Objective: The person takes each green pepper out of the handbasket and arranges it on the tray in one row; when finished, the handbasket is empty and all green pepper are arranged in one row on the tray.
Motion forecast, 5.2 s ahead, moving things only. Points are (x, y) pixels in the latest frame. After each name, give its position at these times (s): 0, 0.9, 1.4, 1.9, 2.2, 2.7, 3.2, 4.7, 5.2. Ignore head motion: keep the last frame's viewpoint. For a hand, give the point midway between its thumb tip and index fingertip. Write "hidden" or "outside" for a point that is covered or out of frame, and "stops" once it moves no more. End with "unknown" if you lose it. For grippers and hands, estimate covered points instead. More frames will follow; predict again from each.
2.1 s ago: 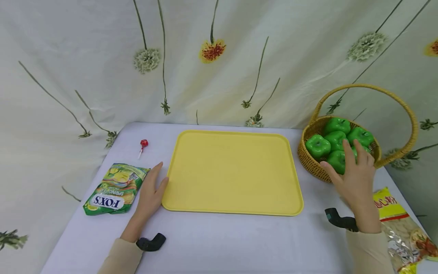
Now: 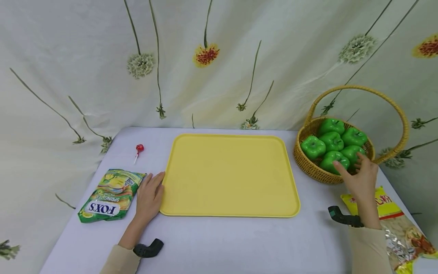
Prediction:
green bell pepper: (334, 161) (335, 162) (341, 155) (318, 144) (274, 142) (194, 147) (174, 153) (172, 158) (172, 158)
right hand: (339, 157) (329, 159) (337, 152) (311, 141) (266, 139) (186, 145) (165, 150) (184, 157) (256, 152)

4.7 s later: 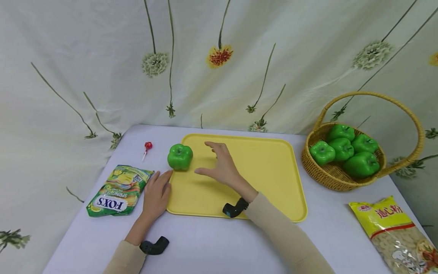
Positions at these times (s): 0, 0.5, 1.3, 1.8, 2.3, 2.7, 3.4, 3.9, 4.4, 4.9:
green bell pepper: (322, 152) (322, 152) (322, 152) (322, 152) (322, 152) (322, 152) (321, 151) (325, 150) (330, 144) (284, 146)
right hand: (193, 156) (264, 155) (324, 147) (322, 148) (318, 150) (318, 151) (318, 153) (323, 150) (328, 143) (281, 145)

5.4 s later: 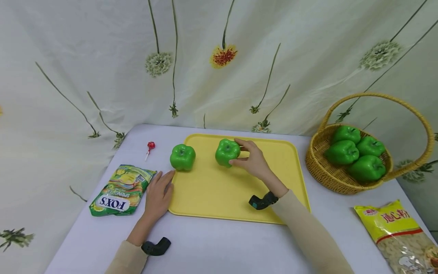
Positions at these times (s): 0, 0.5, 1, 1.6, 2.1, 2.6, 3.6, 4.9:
green bell pepper: (227, 152) (208, 159) (206, 159) stops
right hand: (224, 150) (204, 155) (202, 156) (201, 157) (218, 158) (283, 151) (353, 140) (339, 144)

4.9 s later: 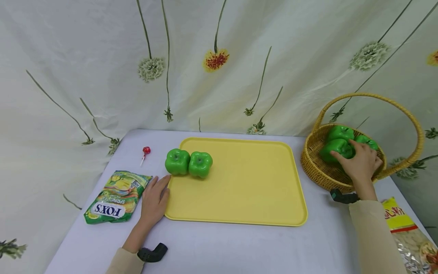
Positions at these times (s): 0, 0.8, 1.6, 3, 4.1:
green bell pepper: (336, 150) (335, 151) (344, 147) (235, 162) (223, 166)
right hand: (333, 144) (331, 146) (336, 143) (224, 161) (210, 166)

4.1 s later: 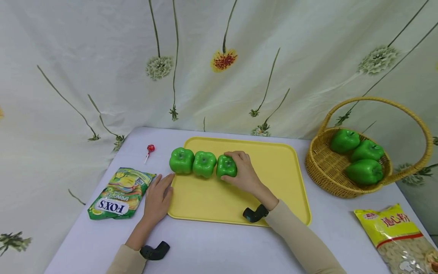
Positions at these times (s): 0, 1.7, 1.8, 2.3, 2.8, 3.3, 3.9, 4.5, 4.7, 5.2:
green bell pepper: (364, 172) (364, 172) (364, 172) (364, 172) (361, 169) (361, 166) (358, 167) (361, 161) (366, 156) (359, 156)
right hand: (214, 166) (354, 154) (357, 153) (352, 154) (350, 155) (351, 159) (352, 160) (353, 156) (359, 154) (348, 152)

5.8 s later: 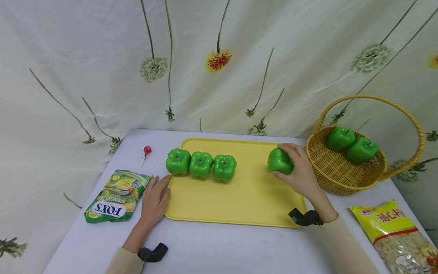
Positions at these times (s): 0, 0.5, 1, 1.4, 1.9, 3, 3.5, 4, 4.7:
green bell pepper: (280, 161) (250, 167) stops
right hand: (267, 159) (236, 166) (232, 168) (233, 168) (255, 158) (358, 141) (358, 144) (359, 147) (359, 148)

